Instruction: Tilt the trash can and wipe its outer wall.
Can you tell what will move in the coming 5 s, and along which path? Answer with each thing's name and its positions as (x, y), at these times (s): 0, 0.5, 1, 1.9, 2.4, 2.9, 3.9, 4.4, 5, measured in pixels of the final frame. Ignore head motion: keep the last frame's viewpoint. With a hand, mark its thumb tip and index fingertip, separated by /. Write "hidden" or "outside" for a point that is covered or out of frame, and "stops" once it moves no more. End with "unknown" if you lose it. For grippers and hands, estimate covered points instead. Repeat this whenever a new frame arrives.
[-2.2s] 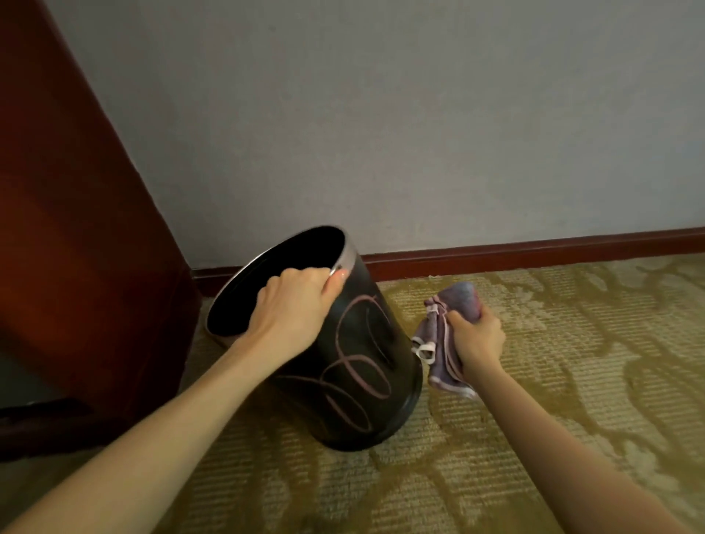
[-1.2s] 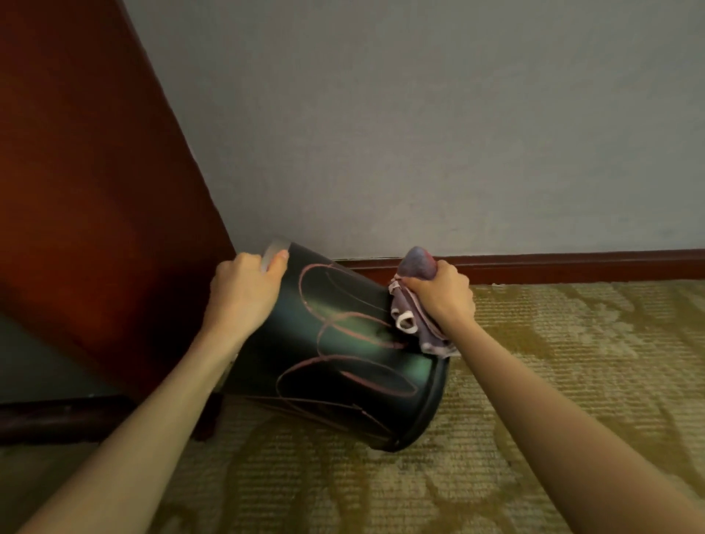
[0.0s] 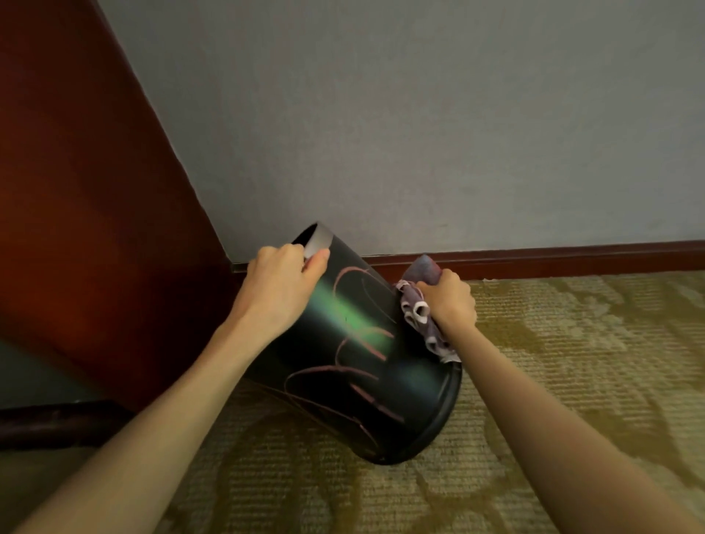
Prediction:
black trash can: (347, 350) (331, 343) (343, 349) (336, 347) (347, 356) (349, 352) (349, 356) (349, 353) (355, 353)
folded purple towel: (424, 306) (388, 321) (402, 295) (382, 298) (399, 287) (388, 298) (376, 280) (383, 266) (391, 271)
left hand: (324, 245)/(299, 276) (307, 233)/(283, 255) (314, 240)/(294, 273) (302, 236)/(286, 274) (335, 251)/(302, 283) (341, 245)/(313, 267) (338, 238)/(318, 261) (344, 247)/(325, 270) (347, 250)/(327, 272)
right hand: (417, 281)/(434, 287) (387, 297)/(413, 285) (402, 270)/(418, 273) (382, 271)/(398, 272) (398, 261)/(415, 267) (389, 271)/(410, 274) (378, 249)/(397, 257) (386, 236)/(405, 243) (393, 240)/(410, 249)

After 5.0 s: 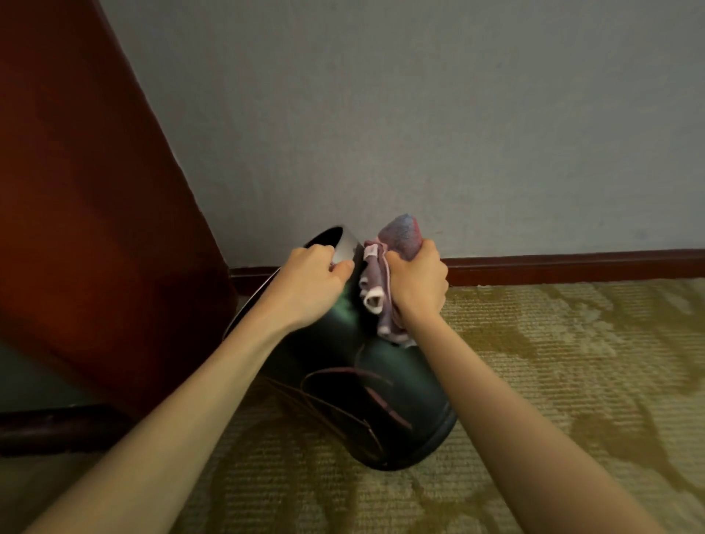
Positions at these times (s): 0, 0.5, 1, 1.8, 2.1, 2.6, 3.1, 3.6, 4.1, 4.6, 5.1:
black trash can: (352, 358) (361, 354) (363, 351) (346, 347) (354, 353) (414, 377) (450, 398) (444, 396) (391, 380) (335, 338) (336, 335)
folded purple towel: (388, 277) (441, 329) (426, 311) (449, 338) (464, 357) (566, 377) (588, 409) (544, 413) (515, 372) (417, 329) (404, 306)
left hand: (346, 256)/(326, 277) (356, 249)/(339, 271) (376, 244)/(356, 263) (332, 237)/(322, 258) (335, 247)/(321, 272) (503, 335)/(494, 325) (555, 412)/(551, 369) (469, 440)/(428, 435) (398, 304)/(356, 343) (302, 234)/(294, 270) (288, 247)/(272, 284)
right hand: (390, 247)/(406, 256) (438, 297)/(454, 302) (433, 277)/(451, 287) (451, 317)/(472, 315) (466, 330)/(478, 330) (569, 349)/(574, 358) (590, 364)/(599, 370) (561, 384)/(558, 389) (522, 338)/(528, 346) (425, 300)/(442, 304) (405, 278)/(425, 277)

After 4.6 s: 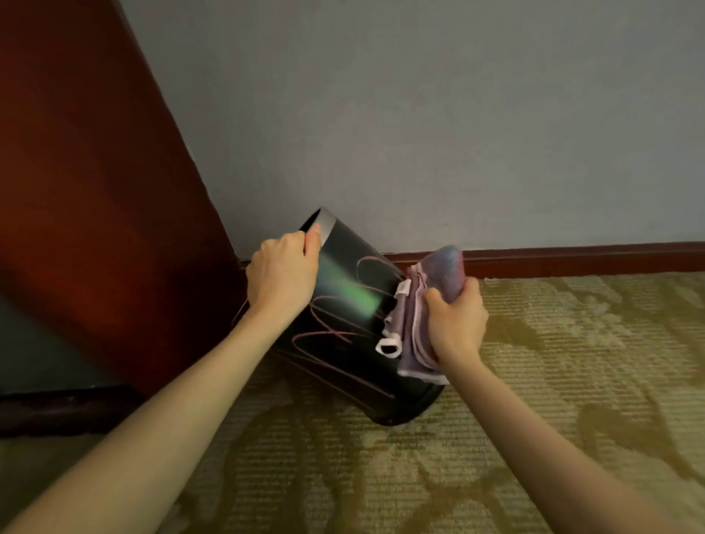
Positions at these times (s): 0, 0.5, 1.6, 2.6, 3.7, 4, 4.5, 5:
black trash can: (344, 322) (344, 319) (361, 324) (360, 324) (373, 328) stops
folded purple towel: (423, 315) (411, 294) (421, 288) (410, 279) (426, 280) (426, 275) (408, 253) (390, 248)
left hand: (312, 221)/(304, 256) (298, 233)/(283, 269) (331, 236)/(302, 271) (338, 237)/(310, 273) (371, 251)/(344, 285) (380, 237)/(348, 272) (380, 227)/(353, 266) (364, 221)/(343, 259)
right hand: (432, 286)/(448, 290) (411, 266)/(431, 266) (423, 262)/(440, 266) (411, 249)/(429, 257) (424, 246)/(440, 257) (431, 246)/(447, 254) (414, 226)/(428, 235) (397, 220)/(416, 228)

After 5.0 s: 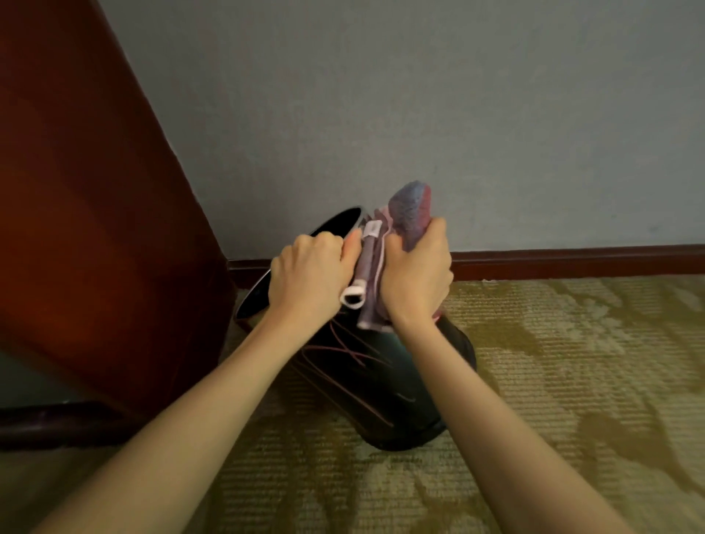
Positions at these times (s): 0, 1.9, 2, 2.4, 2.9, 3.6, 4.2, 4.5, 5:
black trash can: (369, 344) hidden (448, 387) (451, 393) (423, 389) (351, 355) (321, 347) (332, 355) (328, 352)
folded purple towel: (388, 255) hidden (588, 391) (558, 406) (536, 397) (437, 336) (400, 323) (411, 307) (379, 325)

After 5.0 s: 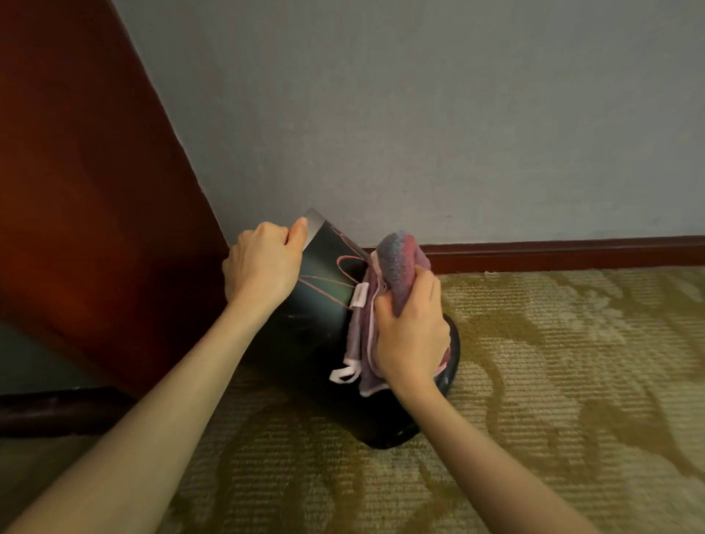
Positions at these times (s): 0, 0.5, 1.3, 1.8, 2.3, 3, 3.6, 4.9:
black trash can: (336, 336) (359, 349) (363, 344) (367, 351) (360, 352) (364, 350) (360, 345) (362, 332)
folded purple towel: (386, 310) (413, 288) (389, 288) (402, 268) (361, 270) (410, 279) (420, 294) (475, 337)
left hand: (300, 211)/(288, 261) (334, 254)/(310, 308) (349, 216)/(330, 261) (359, 273)/(331, 327) (331, 226)/(327, 266) (328, 238)/(306, 294) (327, 221)/(306, 267) (343, 206)/(330, 222)
right hand: (381, 288)/(406, 279) (403, 259)/(421, 266) (395, 261)/(418, 252) (378, 239)/(393, 248) (363, 242)/(376, 230) (399, 253)/(402, 250) (426, 266)/(435, 269) (482, 317)/(502, 317)

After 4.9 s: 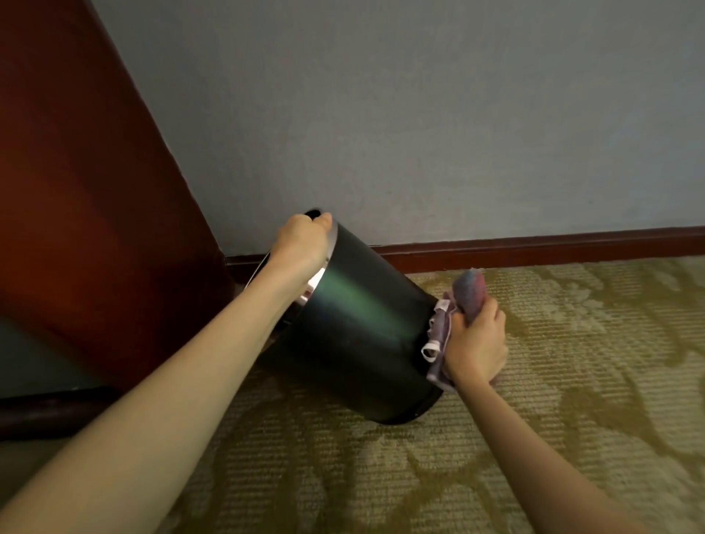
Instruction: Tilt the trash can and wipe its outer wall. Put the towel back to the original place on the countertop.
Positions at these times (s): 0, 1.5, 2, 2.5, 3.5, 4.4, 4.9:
black trash can: (344, 325) (340, 316) (353, 330) (365, 333) (411, 345) stops
folded purple towel: (455, 328) (448, 332) (424, 291) (485, 318) (479, 189) hidden hidden
left hand: (324, 207)/(314, 223) (373, 206)/(360, 227) (338, 223)/(330, 266) (398, 250)/(380, 280) (449, 204)/(399, 132) unknown
right hand: (461, 309)/(480, 308) (461, 309)/(477, 307) (419, 264)/(428, 261) (487, 292)/(496, 292) (463, 165)/(498, 127) unknown

